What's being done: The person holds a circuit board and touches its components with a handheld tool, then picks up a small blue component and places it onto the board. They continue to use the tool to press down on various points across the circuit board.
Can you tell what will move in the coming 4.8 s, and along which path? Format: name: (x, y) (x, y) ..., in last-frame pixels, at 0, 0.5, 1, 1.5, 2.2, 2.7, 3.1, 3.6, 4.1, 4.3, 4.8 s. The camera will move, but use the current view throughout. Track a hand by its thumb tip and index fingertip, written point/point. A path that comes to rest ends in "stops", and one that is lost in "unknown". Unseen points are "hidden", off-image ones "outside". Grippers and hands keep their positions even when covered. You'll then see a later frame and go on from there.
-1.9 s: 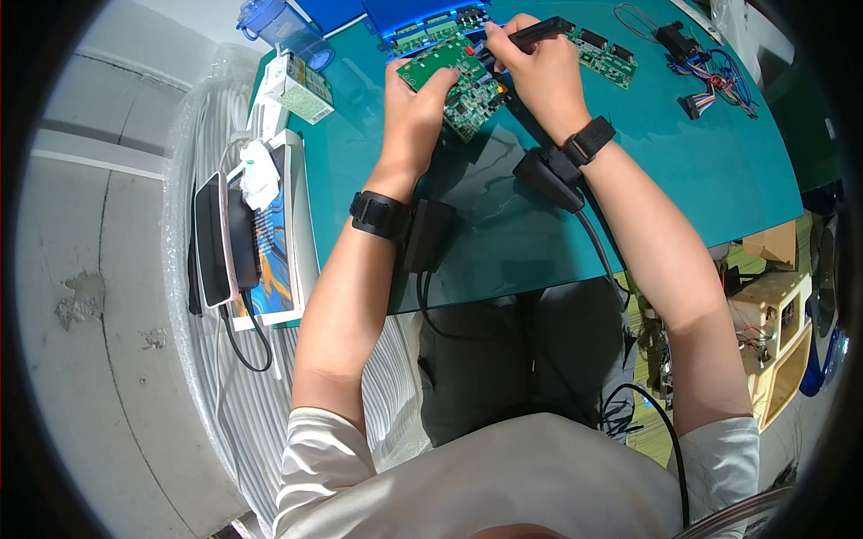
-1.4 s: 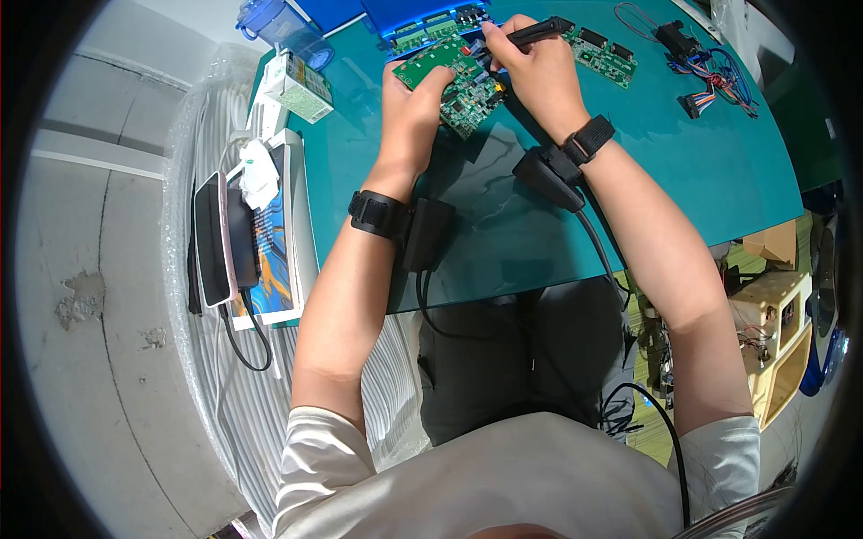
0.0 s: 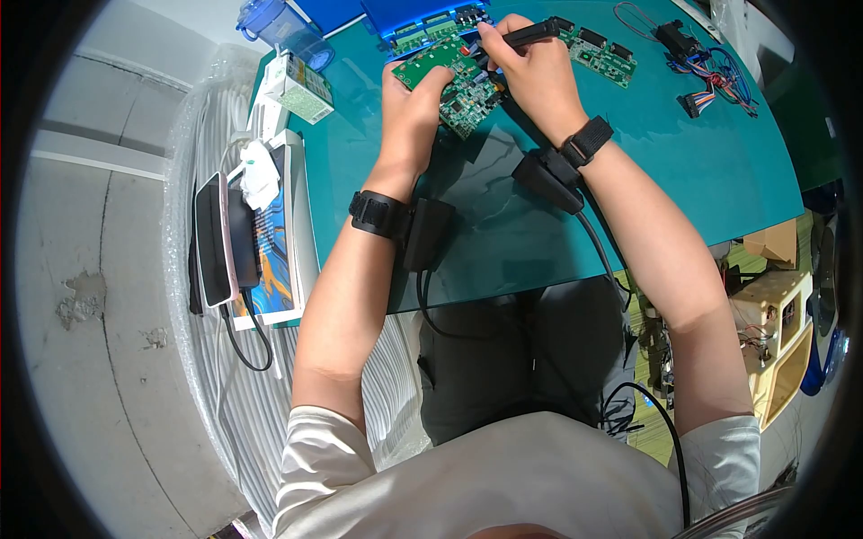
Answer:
black pen-shaped tool: (520, 36) (521, 36) (520, 35) (520, 35) (520, 35) (532, 31) (537, 29) stops
left hand: (446, 66)/(443, 58) (446, 67)/(444, 57) (445, 67)/(444, 58) (446, 67)/(444, 58) (446, 65)/(441, 56) (441, 60)/(431, 57) (425, 51)/(425, 56) stops
right hand: (482, 32)/(494, 50) (481, 29)/(498, 50) (481, 30)/(497, 50) (483, 30)/(497, 48) (484, 27)/(500, 48) (497, 19)/(501, 46) (511, 14)/(504, 46) (507, 15)/(500, 46) (501, 17)/(511, 52) (508, 12)/(513, 50) (507, 9)/(512, 50)

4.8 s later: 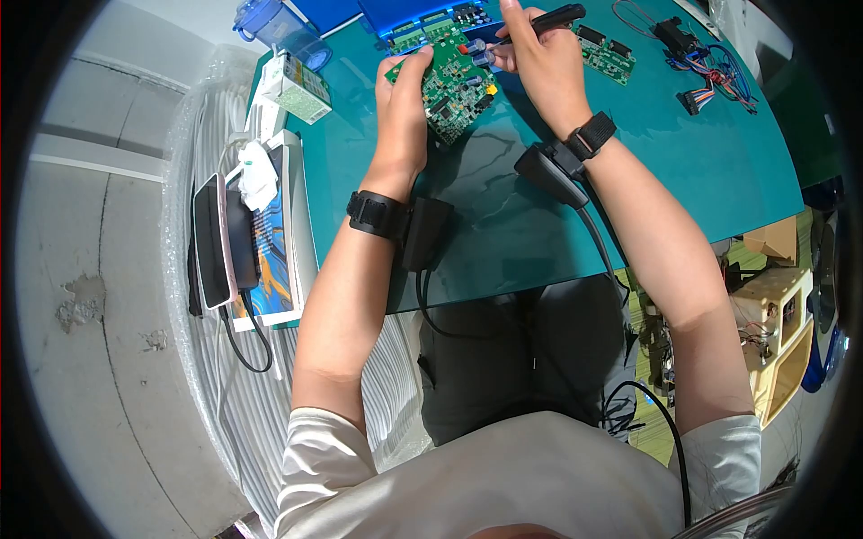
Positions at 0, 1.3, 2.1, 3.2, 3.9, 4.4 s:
black pen-shaped tool: (538, 24) (529, 28) (536, 25) (532, 27) (524, 35) (535, 41)
right hand: (504, 7)/(510, 48) (489, 18)/(505, 52) (504, 9)/(510, 49) (498, 11)/(500, 53) (489, 29)/(491, 53) (501, 28)/(494, 50)

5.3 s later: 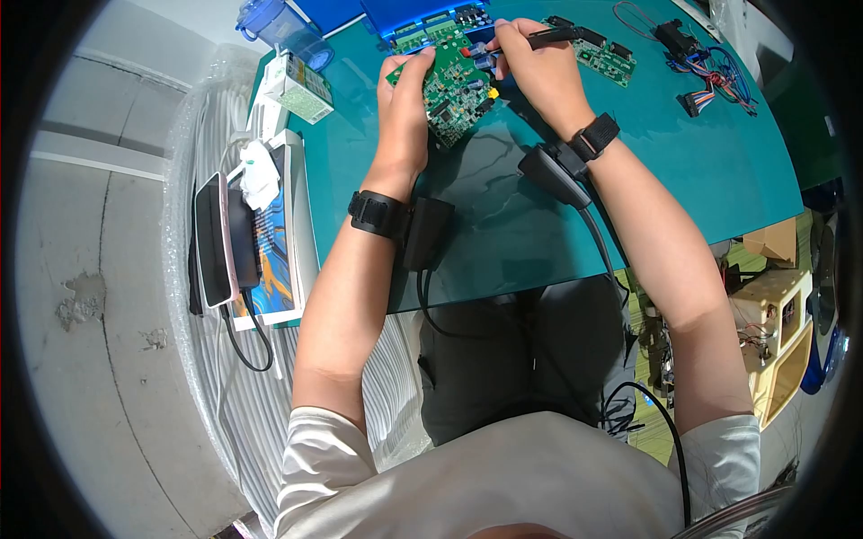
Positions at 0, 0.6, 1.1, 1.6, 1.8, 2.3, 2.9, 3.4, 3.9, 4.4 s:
green circuit board with capacitors: (444, 88) (444, 88) (444, 87) (444, 88) (444, 88) (445, 87) (437, 85) (426, 84) stops
black pen-shaped tool: (533, 40) (536, 41) (537, 40) (528, 40) (525, 39) (523, 39) (532, 42) (519, 60) (494, 69) (489, 73)
left hand: (421, 49)/(427, 57) (423, 49)/(427, 58) (415, 49)/(428, 53) (376, 54)/(414, 55) (378, 57)/(413, 56) (384, 58)/(416, 56) (376, 66)/(411, 57) (365, 73)/(400, 59) (367, 71)/(406, 57) (363, 73)/(406, 55)
right hand: (499, 28)/(493, 52) (503, 29)/(494, 52) (506, 27)/(496, 51) (494, 32)/(490, 55) (491, 34)/(492, 58) (494, 34)/(492, 55) (500, 23)/(486, 49) (474, 36)/(479, 36) (440, 63)/(461, 75) (436, 69)/(457, 81)

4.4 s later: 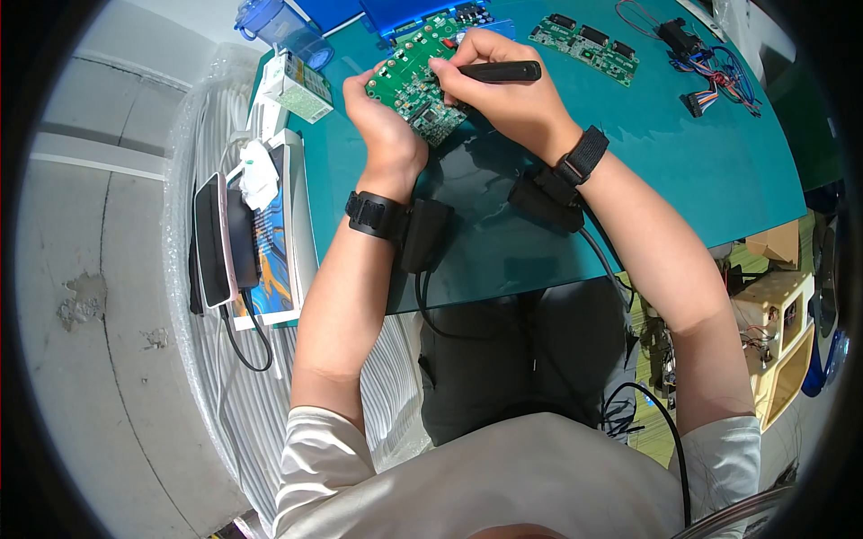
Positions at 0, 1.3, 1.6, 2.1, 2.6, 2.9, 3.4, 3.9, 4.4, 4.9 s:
black pen-shaped tool: (488, 71) (495, 63) (498, 60) (502, 57) (513, 52) (508, 52) (509, 50) (502, 44) stops
left hand: (361, 72)/(405, 53) (355, 77)/(393, 58) (355, 74)/(390, 62) (400, 45)/(418, 42) (435, 57)/(432, 48) (439, 58)/(430, 49) (436, 57)/(433, 48) (433, 59)/(432, 50) (436, 59)/(434, 49) (442, 64)/(439, 53)
right hand: (434, 68)/(456, 80) (443, 57)/(465, 69) (447, 55)/(466, 67) (454, 49)/(467, 62) (467, 40)/(481, 50) (464, 41)/(476, 55) (464, 44)/(477, 53) (455, 44)/(469, 49) (452, 50)/(466, 50) (457, 53)/(472, 56)

